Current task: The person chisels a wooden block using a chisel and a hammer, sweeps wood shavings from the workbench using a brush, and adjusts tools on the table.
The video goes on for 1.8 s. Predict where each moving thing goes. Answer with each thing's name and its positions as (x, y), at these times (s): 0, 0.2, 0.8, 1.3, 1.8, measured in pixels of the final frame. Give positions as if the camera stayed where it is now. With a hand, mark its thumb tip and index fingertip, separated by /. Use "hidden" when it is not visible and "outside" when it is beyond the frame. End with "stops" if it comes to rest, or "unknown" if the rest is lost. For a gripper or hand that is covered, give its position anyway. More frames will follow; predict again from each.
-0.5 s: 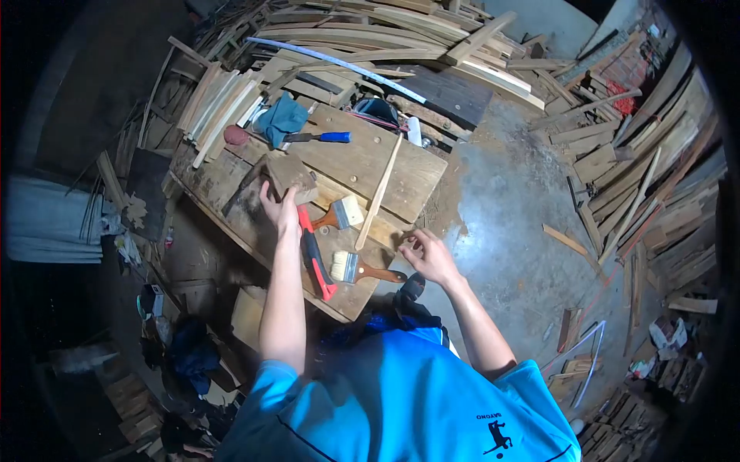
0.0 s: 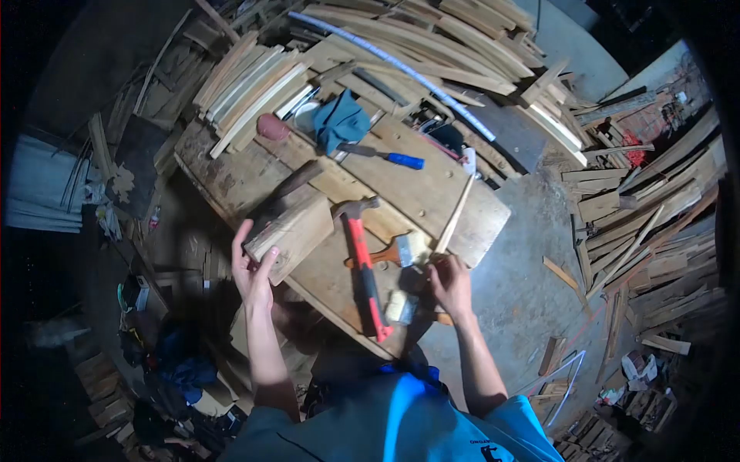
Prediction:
wooden block: (290, 237) (287, 242) (295, 252) (288, 254) (278, 245)
claw hammer with red and black handle: (363, 263) (363, 263) (362, 252) (369, 250) (371, 255)
left hand: (278, 250)/(252, 222) (284, 261)/(276, 231) (295, 268)/(286, 246) (275, 274)/(275, 247) (264, 258)/(267, 234)
right hand: (432, 268)/(439, 261) (418, 267)/(426, 263) (360, 290)/(380, 278) (359, 278)/(376, 267) (354, 277)/(368, 277)

